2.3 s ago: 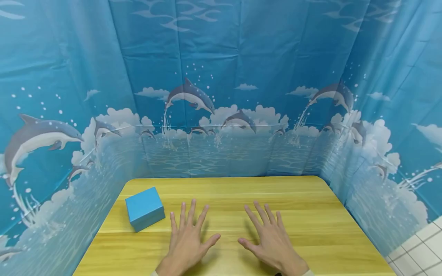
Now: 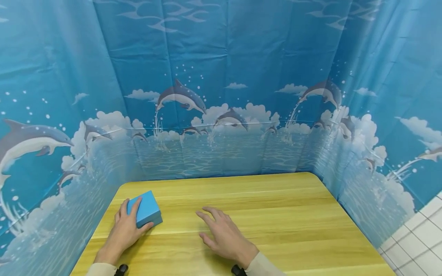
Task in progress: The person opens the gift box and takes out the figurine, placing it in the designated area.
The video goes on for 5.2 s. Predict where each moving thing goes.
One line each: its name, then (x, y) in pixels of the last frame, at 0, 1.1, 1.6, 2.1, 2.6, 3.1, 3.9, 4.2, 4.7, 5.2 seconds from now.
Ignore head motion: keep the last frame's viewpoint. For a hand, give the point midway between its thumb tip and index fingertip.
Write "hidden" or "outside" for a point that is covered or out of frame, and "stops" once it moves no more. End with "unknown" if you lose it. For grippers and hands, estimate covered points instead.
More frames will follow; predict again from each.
blue gift box lid: (144, 207) (158, 213) (168, 219) (176, 220) (181, 221) (189, 221) (205, 224) (211, 226) (221, 232) (220, 232)
blue gift box base with toys: (148, 219) (161, 227) (171, 232) (177, 234) (183, 235) (190, 235) (205, 239) (211, 242) (221, 246) (220, 246)
left hand: (153, 210) (169, 218) (178, 223) (184, 224) (191, 223) (199, 224) (214, 227) (221, 230) (230, 233) (217, 231)
right hand: (203, 223) (184, 229) (184, 230) (190, 231) (196, 230) (204, 230) (219, 236) (226, 238) (234, 233) (235, 233)

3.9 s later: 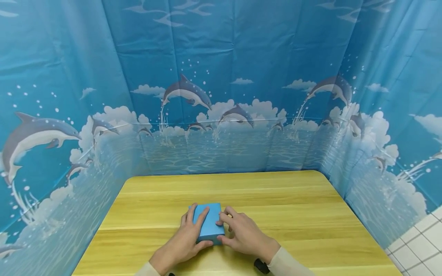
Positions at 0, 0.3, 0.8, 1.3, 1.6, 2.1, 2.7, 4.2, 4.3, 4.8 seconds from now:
blue gift box lid: (209, 220) (215, 223) (225, 229) (224, 229) (226, 229) (229, 228) (229, 225) (227, 214) (225, 213) (213, 206)
blue gift box base with toys: (209, 235) (215, 237) (224, 241) (223, 241) (224, 243) (225, 242) (228, 234) stops
left hand: (218, 223) (225, 226) (234, 229) (221, 227) (222, 230) (225, 228) (227, 224) (223, 215) (222, 214) (209, 203)
right hand: (223, 232) (229, 234) (238, 229) (239, 230) (241, 231) (244, 230) (245, 226) (244, 205) (242, 204) (231, 198)

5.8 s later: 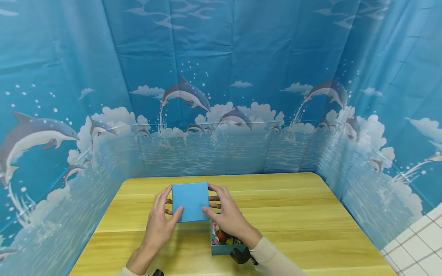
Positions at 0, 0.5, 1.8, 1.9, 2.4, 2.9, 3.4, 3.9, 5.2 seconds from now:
blue gift box lid: (191, 202) (182, 203) (172, 205) (171, 207) (172, 210) (173, 212) (173, 217) stops
left hand: (184, 195) (175, 197) (166, 206) (166, 208) (166, 215) (167, 218) (166, 219) (176, 219) (222, 226)
right hand: (211, 195) (204, 196) (192, 209) (192, 211) (191, 217) (190, 221) (188, 223) (192, 220) (220, 218)

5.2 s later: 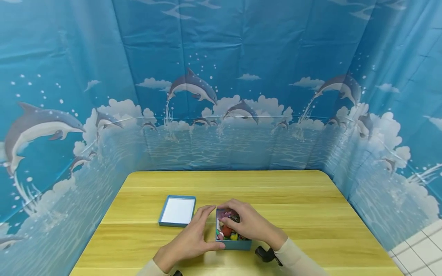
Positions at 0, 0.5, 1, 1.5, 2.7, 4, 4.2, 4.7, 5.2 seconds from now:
small gray and blue figurine: (233, 222) (233, 222) (233, 222) (232, 223) (231, 217) (235, 211) (237, 211) (239, 208) (244, 206)
left hand: (228, 223) (235, 222) stops
right hand: (226, 214) (234, 220) (235, 223) (235, 223) (235, 218) (240, 212) (241, 213) (243, 210) (248, 209)

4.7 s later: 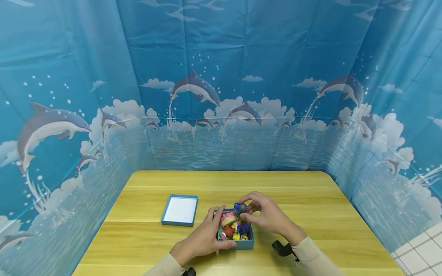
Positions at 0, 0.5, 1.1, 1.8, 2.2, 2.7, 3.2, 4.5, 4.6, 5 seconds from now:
small gray and blue figurine: (241, 208) (246, 206) (252, 203) (257, 202) (258, 203) (258, 205) stops
right hand: (245, 209) (249, 209) (257, 205) (261, 202) (263, 203) (263, 205) stops

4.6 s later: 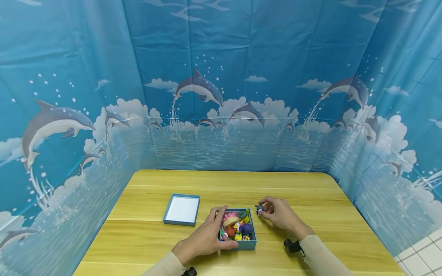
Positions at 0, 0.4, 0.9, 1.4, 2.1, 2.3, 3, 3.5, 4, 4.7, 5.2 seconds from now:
right hand: (265, 210) (266, 208) (266, 203) (264, 203) (260, 207) (259, 208) (253, 218) (250, 225) (249, 228) (248, 231) (248, 233)

